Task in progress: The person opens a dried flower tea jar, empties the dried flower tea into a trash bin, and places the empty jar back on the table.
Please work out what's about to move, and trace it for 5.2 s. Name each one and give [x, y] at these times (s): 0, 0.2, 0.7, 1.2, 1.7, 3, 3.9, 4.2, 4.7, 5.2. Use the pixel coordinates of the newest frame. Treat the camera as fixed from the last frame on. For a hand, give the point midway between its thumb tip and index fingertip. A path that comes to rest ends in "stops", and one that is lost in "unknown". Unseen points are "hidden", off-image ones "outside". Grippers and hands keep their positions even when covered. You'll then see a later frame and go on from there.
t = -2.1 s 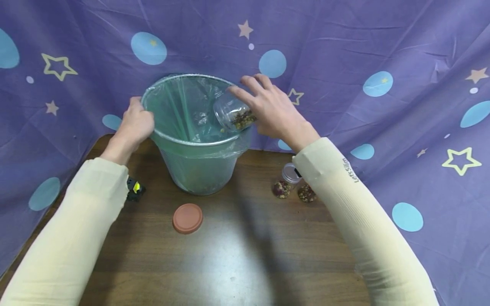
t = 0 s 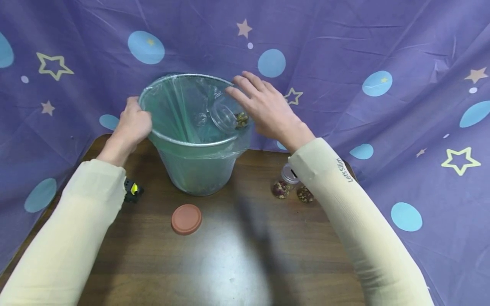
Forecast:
wide clear open jar: [231, 110] [234, 110] [238, 102] [238, 100] [236, 103] [224, 114] [217, 115] [218, 112] [216, 112] [224, 113]
right hand: [238, 97] [242, 98] [242, 101] [239, 90] [237, 89] [214, 107] [205, 111] [209, 94] [204, 109] [213, 100]

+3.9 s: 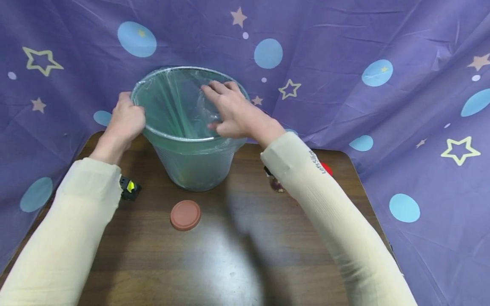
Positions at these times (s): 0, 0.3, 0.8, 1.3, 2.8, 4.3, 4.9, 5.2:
wide clear open jar: [212, 109] [213, 106] [212, 105] [219, 107] [235, 101] [250, 102] [262, 106] [273, 106]
right hand: [200, 105] [203, 87] [198, 103] [208, 93] [237, 98] [253, 110] [258, 113] [266, 112]

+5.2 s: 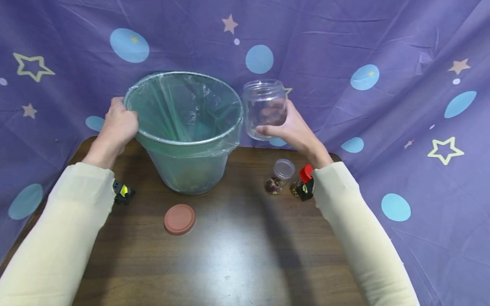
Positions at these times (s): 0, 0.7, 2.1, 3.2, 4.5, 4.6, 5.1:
wide clear open jar: [265, 110] [278, 121] [291, 176] [287, 200] [280, 209] stops
right hand: [258, 115] [270, 123] [285, 177] [279, 201] [274, 210] stops

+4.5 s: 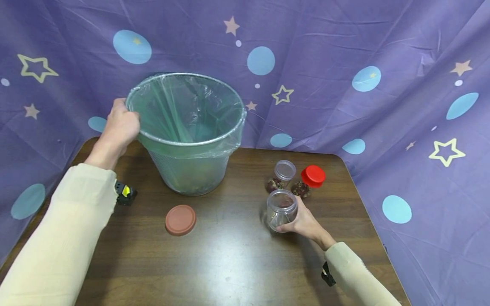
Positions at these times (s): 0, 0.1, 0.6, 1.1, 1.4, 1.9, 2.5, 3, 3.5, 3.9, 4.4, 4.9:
left hand: [125, 105] [125, 105] [125, 105] [126, 105] [126, 104] [125, 104] [126, 104] [126, 105] [129, 108] [131, 106] [132, 103] [118, 94]
right hand: [275, 212] [276, 212] [278, 213] [279, 218] [280, 220] [280, 222] [279, 222] [277, 222] [277, 222] [279, 221] [282, 219] [287, 218]

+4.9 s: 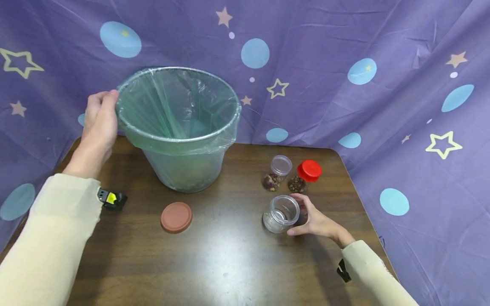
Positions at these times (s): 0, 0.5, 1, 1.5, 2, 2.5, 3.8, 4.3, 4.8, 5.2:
left hand: [107, 89] [109, 82] [120, 81] [150, 85] [187, 109] [216, 136] [235, 175] [226, 179] [224, 185] [224, 186]
right hand: [284, 213] [288, 209] [292, 199] [290, 183] [288, 167] [282, 165] [274, 166] [269, 171] [267, 175] [264, 177]

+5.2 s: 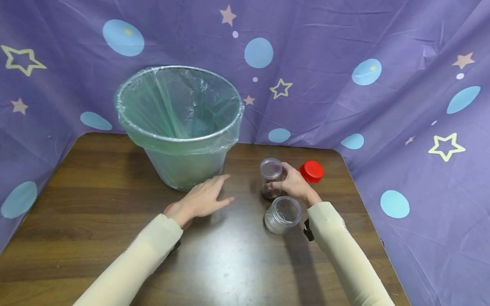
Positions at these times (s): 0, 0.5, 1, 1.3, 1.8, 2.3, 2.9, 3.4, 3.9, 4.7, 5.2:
slim flower tea jar with clear lid: [272, 178] [273, 178] [276, 173] [275, 171] [258, 177] [253, 186] [241, 190] [241, 197] stops
left hand: [226, 186] [222, 187] [221, 184] [227, 182] [235, 178] [241, 180] [233, 179] [233, 190] [226, 195] [228, 192] [229, 188]
right hand: [266, 177] [268, 177] [270, 173] [268, 172] [252, 180] [241, 186] [230, 197] [234, 203] stops

